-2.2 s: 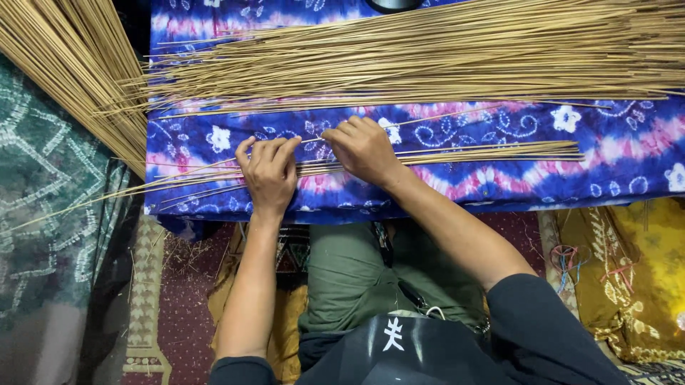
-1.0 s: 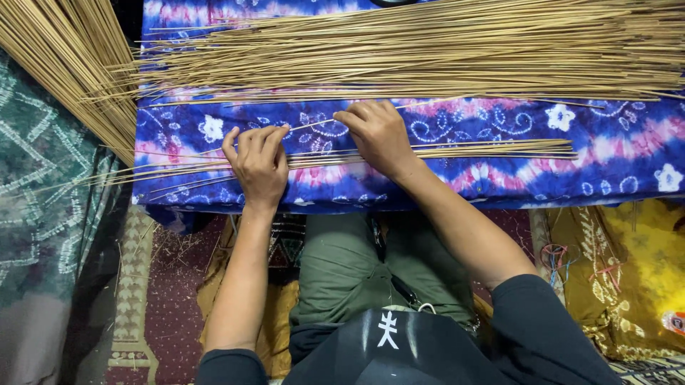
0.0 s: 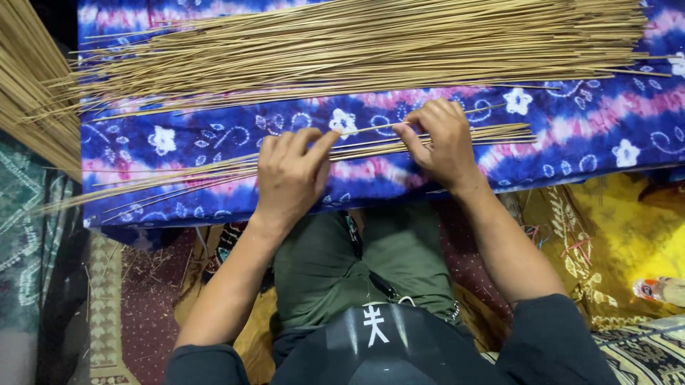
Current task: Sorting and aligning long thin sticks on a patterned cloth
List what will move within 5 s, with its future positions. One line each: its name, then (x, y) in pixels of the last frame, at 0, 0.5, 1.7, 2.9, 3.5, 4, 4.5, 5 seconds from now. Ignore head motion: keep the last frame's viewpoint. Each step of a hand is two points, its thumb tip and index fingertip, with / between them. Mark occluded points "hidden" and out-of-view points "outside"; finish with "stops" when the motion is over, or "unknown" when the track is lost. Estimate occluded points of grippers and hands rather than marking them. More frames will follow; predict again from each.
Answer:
single thin stick: (300, 142) (335, 130) (332, 105) (299, 104) (305, 101) (308, 92) (320, 130) (323, 132)
left hand: (325, 152)/(338, 133) (334, 140)/(353, 123) (199, 155)/(217, 132) (190, 142)/(196, 120) (148, 157)/(161, 136) (134, 158)/(147, 135) (119, 158)/(131, 146) (110, 165)/(130, 148)
right hand: (397, 127)/(405, 126) (467, 104)/(457, 102) (532, 88)/(522, 75) (540, 95)/(533, 88) (564, 102)/(557, 97) (566, 100)/(557, 94) (580, 100)/(566, 91) (577, 109)/(561, 94)

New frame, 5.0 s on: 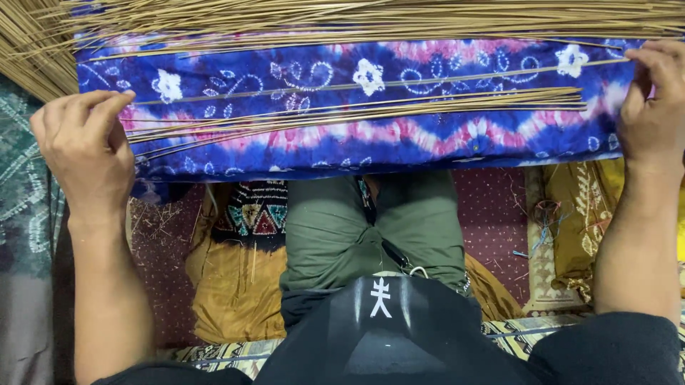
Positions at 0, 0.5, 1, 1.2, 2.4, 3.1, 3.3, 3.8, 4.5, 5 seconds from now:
single thin stick: (348, 87) (352, 98) (361, 103) hidden hidden hidden hidden hidden hidden hidden
small bundle of thin sticks: (326, 118) (326, 118) (334, 115) (337, 114) (330, 119) (333, 118) (335, 119) (336, 118) (343, 110) (351, 112)
left hand: (111, 112)/(132, 95) (131, 121)/(150, 105) (238, 131)/(245, 114) (249, 124)/(255, 116) (249, 131)/(251, 123) (261, 134)/(259, 113) (255, 133)/(260, 118) (261, 135)/(260, 121) (343, 132)/(336, 93) (347, 115)/(340, 108)
right hand: (643, 75)/(629, 55) (618, 90)/(604, 68) (589, 94)/(574, 81) (558, 111)/(562, 80) (535, 109)/(540, 101) (538, 102)/(547, 89) (539, 105)/(547, 91) (539, 108)/(550, 98) (542, 96)/(554, 84) (628, 44)/(587, 53)

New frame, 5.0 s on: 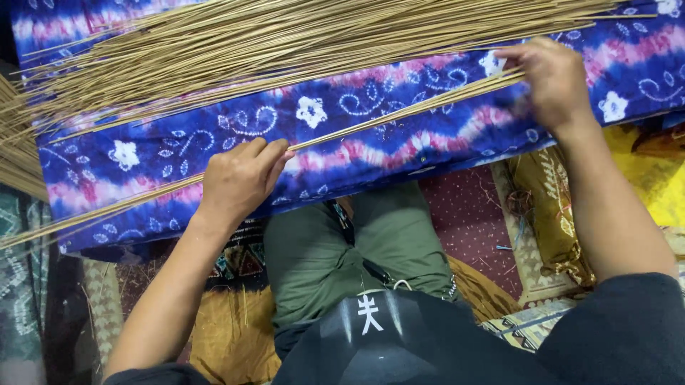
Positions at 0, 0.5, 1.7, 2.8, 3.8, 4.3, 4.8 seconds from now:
small bundle of thin sticks: (291, 149) (295, 149) (295, 151) (290, 145) (277, 143) (277, 143) (282, 136)
left hand: (289, 152)/(283, 146) (297, 153)/(290, 145) (313, 148)/(301, 147) (273, 157)/(275, 147) (264, 155)/(276, 143) (259, 158)/(272, 144) (260, 151)/(268, 134)
right hand: (526, 45)/(501, 56) (613, 18)/(507, 21) (506, 47)/(515, 44) (456, 99)/(465, 84) (444, 97)/(454, 87) (448, 92)/(457, 87) (454, 91)/(470, 81)

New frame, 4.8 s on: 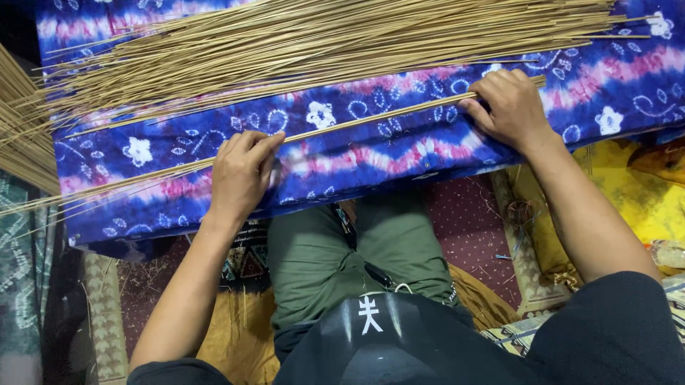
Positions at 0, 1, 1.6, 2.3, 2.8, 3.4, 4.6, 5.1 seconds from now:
large pile of thin sticks: (337, 41) (337, 41) (334, 37) (330, 33) (326, 27) (306, 30) (300, 37) (286, 39)
left hand: (273, 151)/(282, 135) (285, 154)/(286, 138) (232, 91)/(232, 83) (216, 53)/(217, 40) (215, 48)/(216, 38) (211, 46)/(211, 39) (215, 49)/(214, 38) (200, 46)/(199, 33)
right hand: (460, 101)/(475, 92) (457, 107)/(468, 83) (417, 42)/(418, 18) (384, 21)/(383, 4) (380, 16)/(376, 4) (374, 14)/outside (357, 3)/outside (340, 20)/(340, 0)

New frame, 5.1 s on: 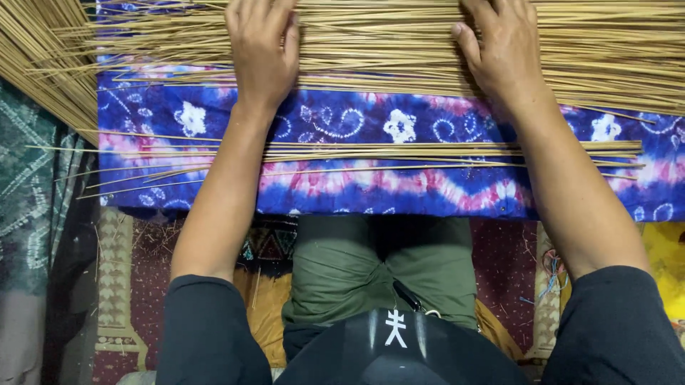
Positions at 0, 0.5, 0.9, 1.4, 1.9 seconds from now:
large pile of thin sticks: (401, 41) (399, 53) (401, 51) (403, 54) (397, 55)
left hand: (291, 21)/(296, 6) (264, 70)/(265, 59) (257, 63)/(252, 61) (279, 85)/(280, 76) (279, 87)/(278, 75)
right hand: (458, 25)/(466, 2) (497, 61)/(501, 46) (480, 76)/(486, 65) (459, 91)/(460, 85) (466, 88)/(470, 89)

